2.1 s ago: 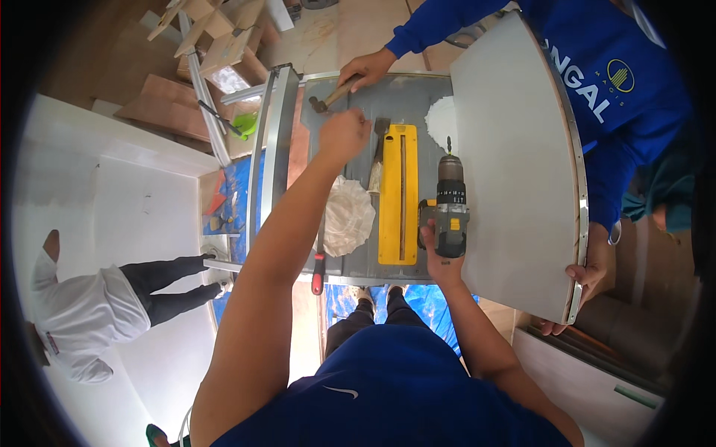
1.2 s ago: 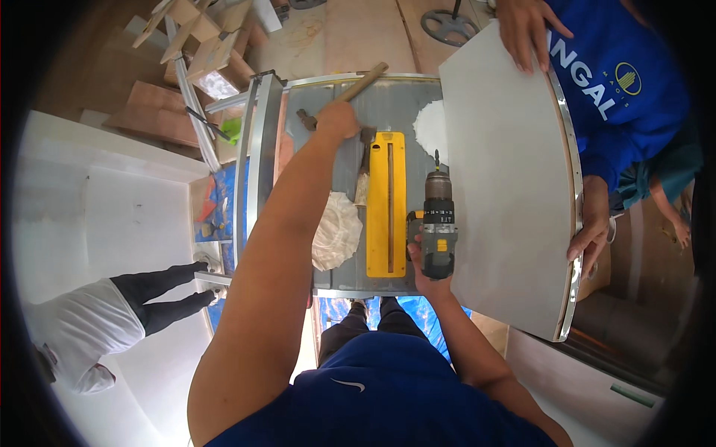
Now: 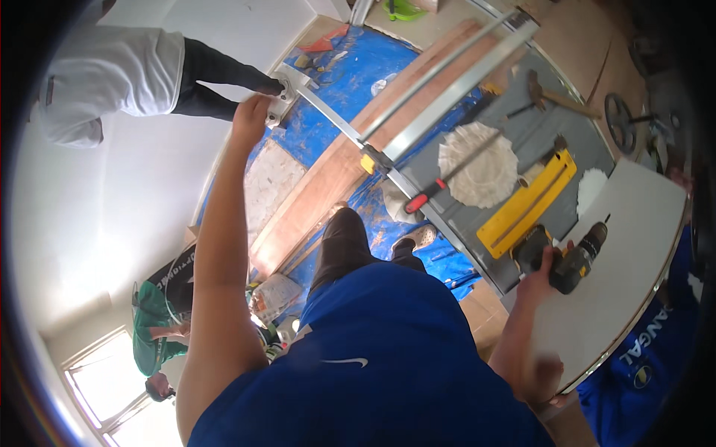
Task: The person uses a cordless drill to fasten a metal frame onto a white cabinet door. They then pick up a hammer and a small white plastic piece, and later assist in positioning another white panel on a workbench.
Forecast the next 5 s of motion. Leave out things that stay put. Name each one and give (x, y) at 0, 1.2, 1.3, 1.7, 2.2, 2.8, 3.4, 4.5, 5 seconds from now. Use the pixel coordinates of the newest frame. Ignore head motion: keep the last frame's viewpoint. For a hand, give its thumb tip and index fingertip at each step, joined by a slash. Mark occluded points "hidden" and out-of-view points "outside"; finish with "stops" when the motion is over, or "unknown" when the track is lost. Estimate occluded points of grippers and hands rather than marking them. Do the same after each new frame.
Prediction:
black and yellow cordless drill: (572, 261) (512, 189) (517, 196) (514, 230) (434, 14) (601, 2) outside (579, 62) (568, 50)
left hand: (265, 102)/(271, 103) (308, 29)/(312, 31) (308, 40)/(310, 43) (310, 26)/(309, 28) outside outside (595, 37)/(597, 40) (554, 172)/(551, 190) (574, 176)/(572, 198)
right hand: (551, 249)/(567, 244) (489, 181)/(501, 188) (494, 186)/(509, 192) (489, 229)/(503, 241) (425, 32)/(444, 61) (585, 4)/(603, 23) outside/(579, 4) (575, 74)/(556, 57) outside

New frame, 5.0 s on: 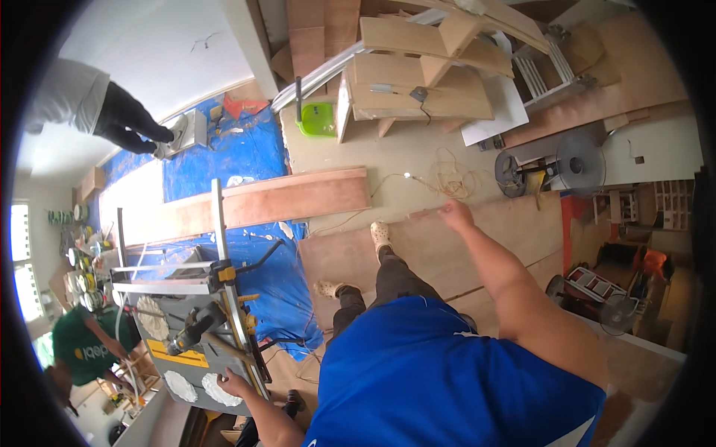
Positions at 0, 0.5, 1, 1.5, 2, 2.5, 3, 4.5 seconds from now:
small white handle piece: (381, 88) (381, 88) (381, 88) (375, 89) (380, 95) (379, 94) (374, 124) (387, 263)
left hand: (225, 368)/(218, 374) (317, 337)/(314, 338) (304, 281)/(302, 282) (387, 283)/(379, 286) (388, 236)/(379, 239) (389, 181)/(379, 184) (346, 136)/(360, 132) (361, 270)/(370, 271)
right hand: (438, 215)/(444, 208) (418, 208)/(421, 201) (416, 146)/(419, 136) (380, 101)/(380, 95) (387, 104)/(388, 103) (387, 100)/(387, 101) (384, 136)/(383, 135) (391, 95)/(388, 93)

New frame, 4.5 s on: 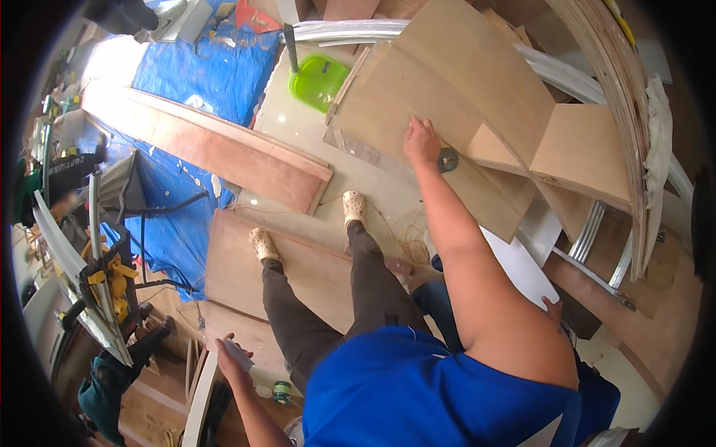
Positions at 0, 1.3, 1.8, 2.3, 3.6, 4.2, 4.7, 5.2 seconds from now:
small white handle piece: (238, 355) (172, 390) (150, 426) outside outside outside (235, 434) (212, 432)
left hand: (215, 339)/(230, 334) (167, 376)/(168, 370) (152, 411)/(148, 410) outside (294, 446)/(296, 439) outside/(248, 443) (254, 422)/(253, 416) (224, 417)/(225, 409)
right hand: (411, 127)/(412, 120) (185, 286)/(194, 293) (76, 350)/(81, 351) (138, 396)/(139, 396) (144, 411)/(144, 411) (120, 385)/(123, 387) (121, 374)/(125, 375) (121, 375)/(125, 378)

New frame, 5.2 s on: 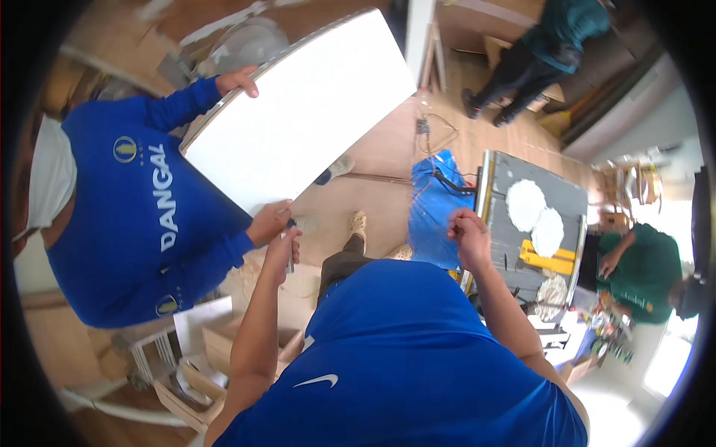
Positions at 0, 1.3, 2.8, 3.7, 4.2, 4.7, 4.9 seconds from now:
small white handle piece: (291, 248) (273, 345) hidden (351, 386) (295, 297) (316, 296) (333, 300)
white cabinet door panel: (300, 112) (485, 148) (525, 260) (522, 254) (530, 237) (525, 233) (522, 233)
left hand: (294, 229)/(299, 236) (297, 324)/(294, 318) (409, 323)/(457, 292) (354, 402)/(388, 388) (311, 323)/(332, 297) (329, 322)/(351, 293) (347, 325)/(370, 299)
right hand: (457, 220)/(450, 218) (496, 207)/(483, 196) (535, 307)/(525, 302) (559, 290)/(559, 276) (567, 270)/(567, 259) (557, 268)/(558, 257) (552, 268)/(553, 258)

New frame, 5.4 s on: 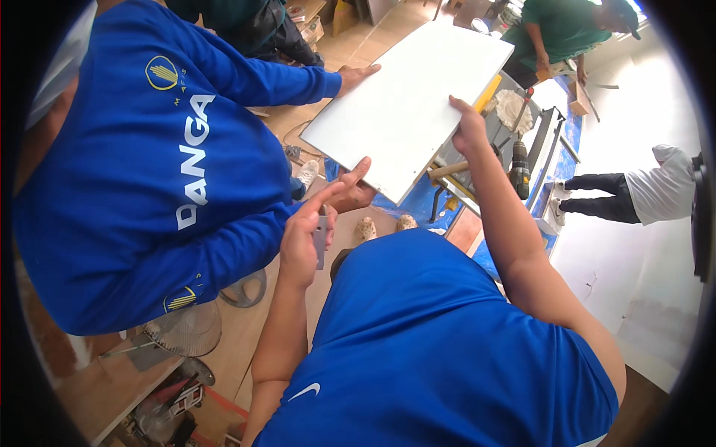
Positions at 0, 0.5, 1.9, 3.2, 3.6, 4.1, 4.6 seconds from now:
small white handle piece: (320, 241) (356, 212) hidden hidden (341, 222) (367, 205) (360, 206)
white cabinet door panel: (407, 106) (423, 104) (442, 110) (423, 102) (422, 102) (433, 111) (427, 104)
left hand: (317, 213)/(341, 194) (388, 214)/(370, 186) (408, 200)/(402, 165) (333, 173)/(338, 176) (339, 172)/(348, 181) (371, 173)/(373, 180) (372, 176)/(374, 184)
right hand: (450, 97)/(446, 97) (452, 103)/(448, 104) (463, 92)/(465, 102) (436, 57)/(444, 90) (433, 59)/(446, 92) (451, 62)/(465, 89) (438, 58)/(455, 85)

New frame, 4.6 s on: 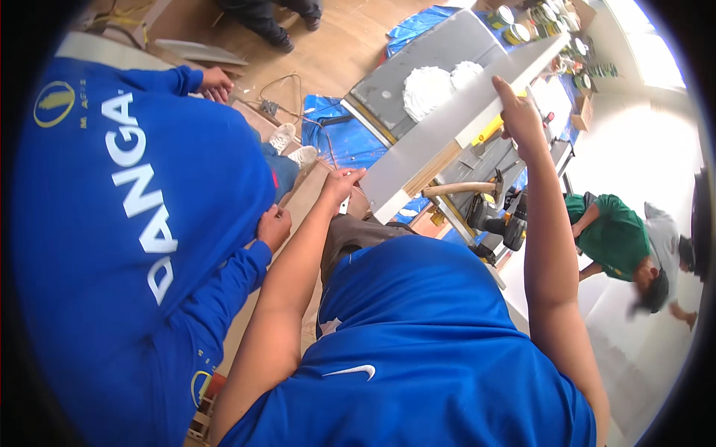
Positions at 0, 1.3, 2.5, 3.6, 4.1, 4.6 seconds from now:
small white handle piece: (343, 202) (330, 176) (419, 139) (422, 150) (420, 158) (409, 160)
white cabinet door panel: (459, 125) (462, 122) (472, 95) (454, 111) (458, 113) (450, 106)
left hand: (363, 171)/(363, 179) (331, 152)/(343, 134) (432, 152)/(418, 106) (430, 155)/(421, 125) (430, 147)/(415, 135) (429, 142)/(420, 126)
right hand: (494, 77)/(498, 113) (490, 76)/(484, 110) (477, 69)/(474, 96) (472, 74)/(469, 86) (476, 78)/(473, 91) (475, 70)/(471, 94)

